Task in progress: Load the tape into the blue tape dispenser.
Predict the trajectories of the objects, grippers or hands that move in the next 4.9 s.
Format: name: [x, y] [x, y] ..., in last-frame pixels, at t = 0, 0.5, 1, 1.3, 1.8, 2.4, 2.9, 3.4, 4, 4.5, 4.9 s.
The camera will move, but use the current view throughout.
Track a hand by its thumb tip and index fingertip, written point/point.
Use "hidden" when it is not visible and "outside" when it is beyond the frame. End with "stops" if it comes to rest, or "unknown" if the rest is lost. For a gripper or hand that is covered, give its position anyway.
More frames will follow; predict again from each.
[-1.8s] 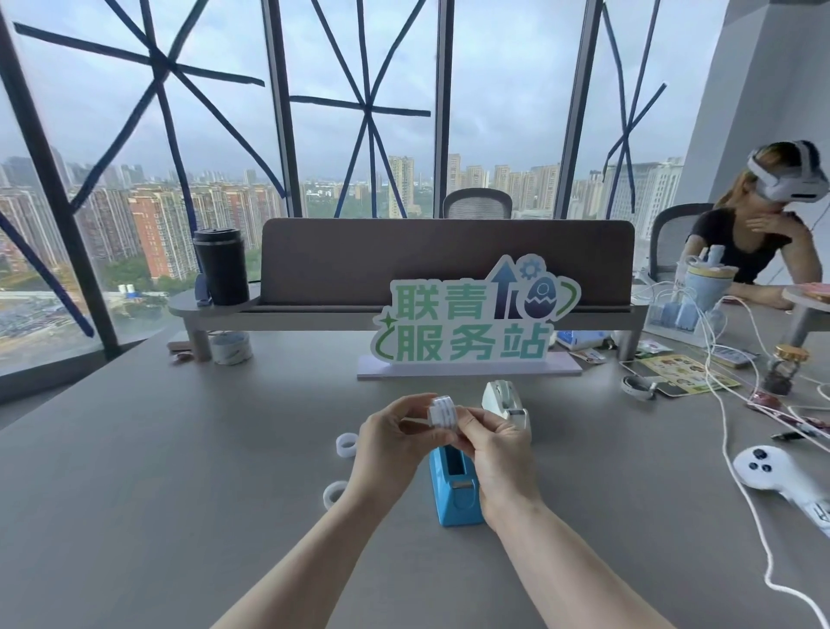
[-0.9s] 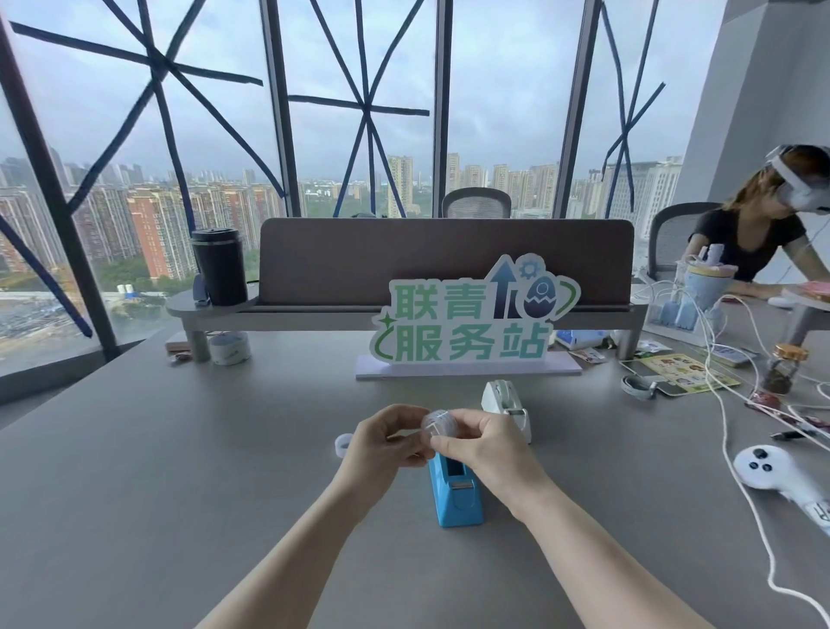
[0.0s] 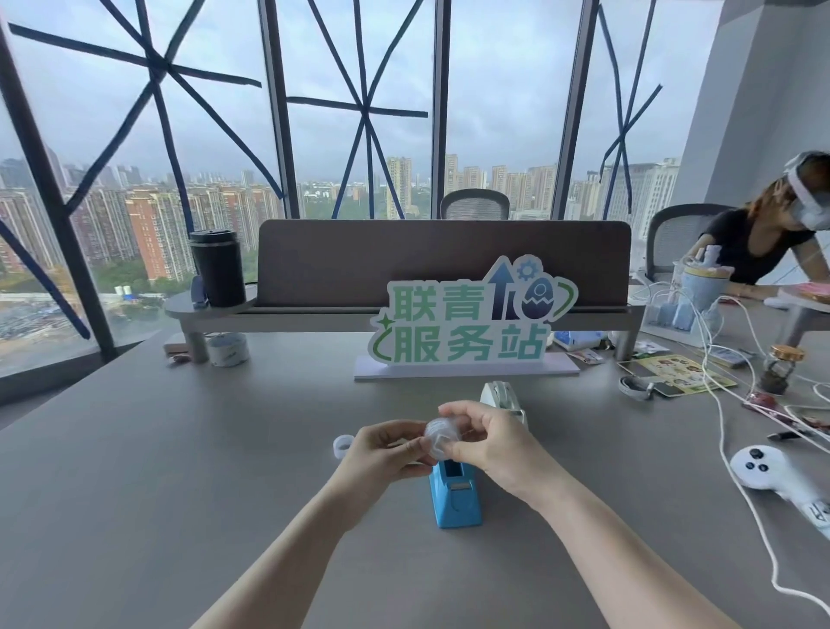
clear tape roll on white hub: [441, 434] [445, 422] [449, 443] [454, 438] [451, 437] [450, 444] [450, 445] [450, 445] [451, 447] [451, 447] [454, 454]
left hand: [434, 438]/[441, 434] [443, 440]/[441, 427] [456, 466]/[453, 422] [462, 458]/[457, 420] [458, 451]/[456, 416] [454, 457]/[453, 424] [455, 459]/[448, 434] [451, 466]/[448, 436] [454, 461]/[451, 438] [447, 473]/[450, 432] [454, 468]/[454, 437]
right hand: [435, 442]/[437, 410] [437, 428]/[439, 418] [448, 456]/[455, 432] [451, 451]/[461, 441] [457, 440]/[461, 434] [453, 447]/[456, 435] [456, 444]/[456, 430] [450, 440]/[445, 431] [454, 428]/[458, 433] stops

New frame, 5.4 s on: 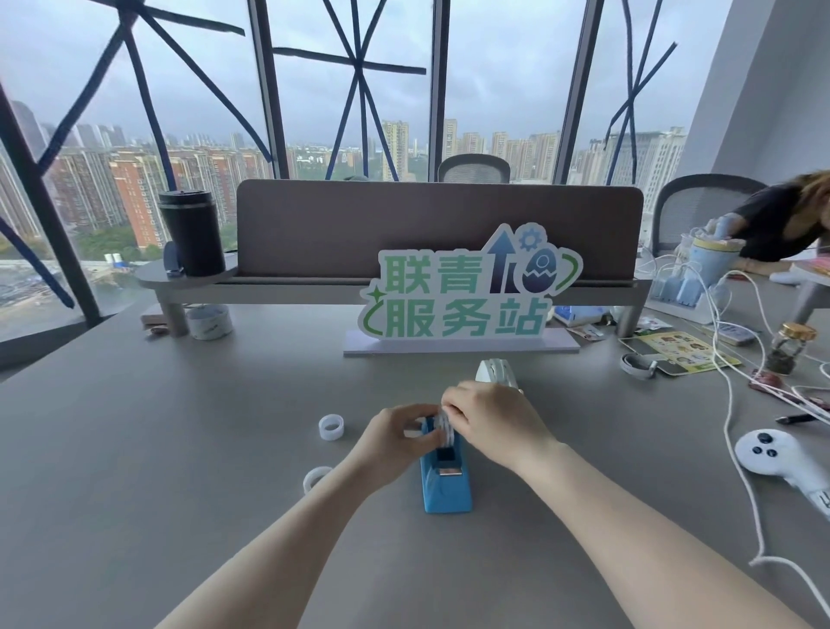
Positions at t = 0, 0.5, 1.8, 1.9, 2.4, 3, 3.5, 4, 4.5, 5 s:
left hand: [440, 435]/[447, 413] [447, 439]/[443, 412] [448, 443]/[450, 418] [449, 443]/[450, 418] [446, 447]/[450, 421] [446, 448]/[448, 417] [434, 447]/[457, 410] [423, 439]/[454, 414] stops
right hand: [447, 397]/[450, 406] [448, 406]/[452, 416] [451, 418]/[453, 430] [450, 418]/[451, 431] [456, 427]/[454, 439] [457, 433]/[455, 443] [453, 447]/[450, 455] [452, 453]/[454, 465] [461, 478]/[471, 490] [462, 493]/[469, 505]

